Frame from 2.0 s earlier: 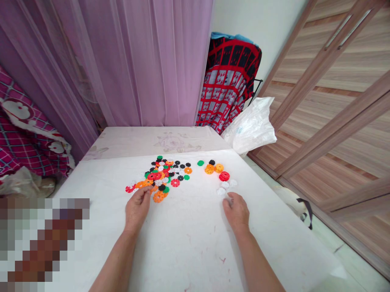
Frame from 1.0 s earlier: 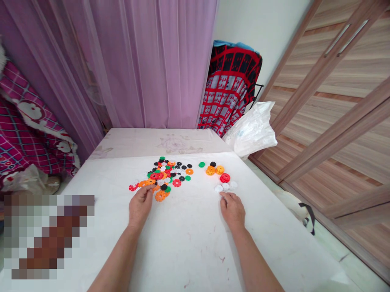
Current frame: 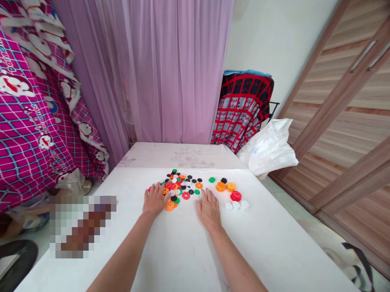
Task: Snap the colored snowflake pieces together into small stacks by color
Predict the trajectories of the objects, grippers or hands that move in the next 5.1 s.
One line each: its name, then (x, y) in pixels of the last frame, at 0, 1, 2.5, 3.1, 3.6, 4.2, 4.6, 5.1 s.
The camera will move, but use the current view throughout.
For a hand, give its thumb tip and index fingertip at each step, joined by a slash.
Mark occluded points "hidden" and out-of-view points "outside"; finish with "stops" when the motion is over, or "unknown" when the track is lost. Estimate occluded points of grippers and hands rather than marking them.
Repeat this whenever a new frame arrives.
pile of mixed snowflake pieces: (175, 188) (177, 198) (183, 196) stops
white snowflake piece: hidden hidden (193, 211) (190, 214) (215, 207) (230, 206) stops
left hand: (169, 193)/(164, 185) (177, 209)/(177, 198) (168, 206)/(166, 197) stops
right hand: (198, 201)/(201, 190) (188, 201)/(184, 198) (199, 221)/(195, 216) (191, 217)/(190, 212) (215, 210)/(219, 204) (231, 206)/(236, 202) (222, 210)/(219, 209) (183, 225)/(183, 220)

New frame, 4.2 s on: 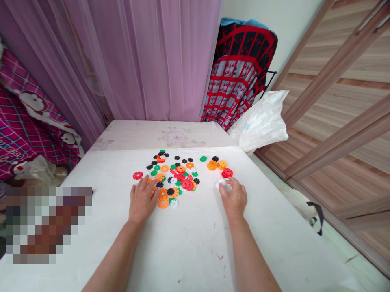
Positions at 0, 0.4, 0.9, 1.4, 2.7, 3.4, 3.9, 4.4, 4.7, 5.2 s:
white snowflake piece: (174, 204) (174, 204) (174, 204) (224, 186) (228, 183) (228, 183) (228, 183) hidden hidden hidden
green snowflake piece: hidden hidden hidden (171, 201) (171, 201) (171, 201) (171, 200) (197, 168) (206, 157) (203, 159)
right hand: (222, 184)/(226, 179) (213, 189)/(210, 188) (174, 208)/(173, 203) (218, 183)/(220, 179) (174, 205)/(174, 203) (183, 194)/(179, 193) (171, 201)/(171, 197) (195, 173)/(198, 165) (207, 158)/(209, 151) (206, 158)/(206, 153)

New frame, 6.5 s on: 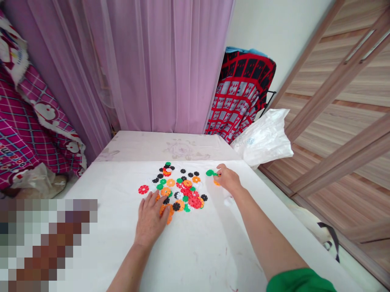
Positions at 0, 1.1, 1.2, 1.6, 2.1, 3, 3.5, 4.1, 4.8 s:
black snowflake piece: (204, 197) (204, 197) (204, 197) (203, 197) (208, 198) (211, 208) (229, 167) (222, 172) (222, 172)
left hand: (166, 206)/(166, 197) (166, 206)/(166, 197) (166, 206)/(166, 197) (165, 205)/(165, 196) (161, 205)/(162, 196) (158, 210)/(160, 201) (159, 209)/(160, 201) (158, 211)/(160, 203) (173, 216)/(170, 200)
right hand: (216, 177)/(216, 169) (210, 172)/(211, 168) (210, 173)/(211, 168) (206, 192)/(202, 190) (207, 200)/(206, 197) (210, 212)/(208, 202) (227, 168)/(230, 162) (227, 169)/(227, 164) (194, 207)/(194, 195)

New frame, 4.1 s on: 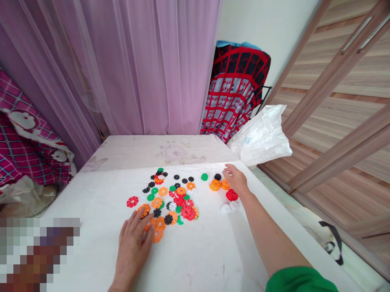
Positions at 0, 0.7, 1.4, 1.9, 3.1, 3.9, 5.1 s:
red snowflake piece: hidden (188, 212) (184, 225) (186, 221) (205, 202) stops
red snowflake piece: hidden hidden hidden (188, 206) (188, 206) (186, 206) (196, 214)
left hand: (149, 226)/(151, 215) (166, 231)/(162, 212) (158, 228)/(159, 215) (157, 229)/(158, 217) (157, 232)/(159, 219) stops
right hand: (223, 173)/(223, 167) (188, 218)/(188, 205) (184, 228)/(181, 216) (187, 227)/(184, 214) (199, 213)/(202, 201) (188, 211)/(188, 199) (199, 220)/(197, 207)

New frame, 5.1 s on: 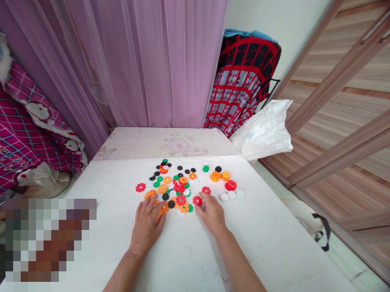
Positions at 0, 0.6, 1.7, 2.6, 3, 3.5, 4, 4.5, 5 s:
red snowflake piece: (197, 200) (199, 197) (206, 190) (207, 190) (207, 190) hidden hidden hidden hidden
red snowflake piece: (181, 200) (181, 200) (181, 200) (181, 198) (185, 196) (206, 188) stops
left hand: (162, 212)/(165, 203) (156, 209)/(160, 201) (157, 209)/(161, 202) (157, 209)/(161, 202) (157, 209)/(161, 202) (157, 210)/(161, 202) (157, 210)/(161, 202) (151, 209)/(157, 200) (144, 208)/(152, 200)
right hand: (199, 206)/(199, 194) (200, 201)/(204, 189) (205, 196)/(205, 188) (180, 202)/(183, 195) (185, 199)/(188, 196) (206, 190)/(211, 190) (207, 192)/(209, 186) (192, 199)/(188, 196) (191, 211)/(187, 204)

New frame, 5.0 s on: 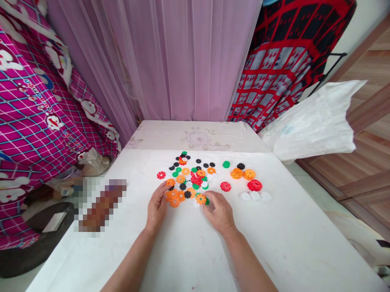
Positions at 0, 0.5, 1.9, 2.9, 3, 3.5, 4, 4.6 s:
orange snowflake piece: (201, 199) (201, 198) (236, 172) stops
orange snowflake piece: (201, 174) (201, 174) (201, 174) (199, 172) (198, 171) (200, 169) (250, 169) (249, 172)
left hand: (163, 193)/(170, 187) (174, 205)/(173, 193) (165, 201)/(169, 191) (167, 201)/(171, 192) stops
right hand: (207, 203)/(203, 196) (202, 203)/(200, 193) (214, 187)/(210, 186) (196, 174)/(199, 171) (195, 173)/(199, 171) (201, 171)/(203, 165) (251, 170)/(256, 160) (250, 174)/(253, 164)

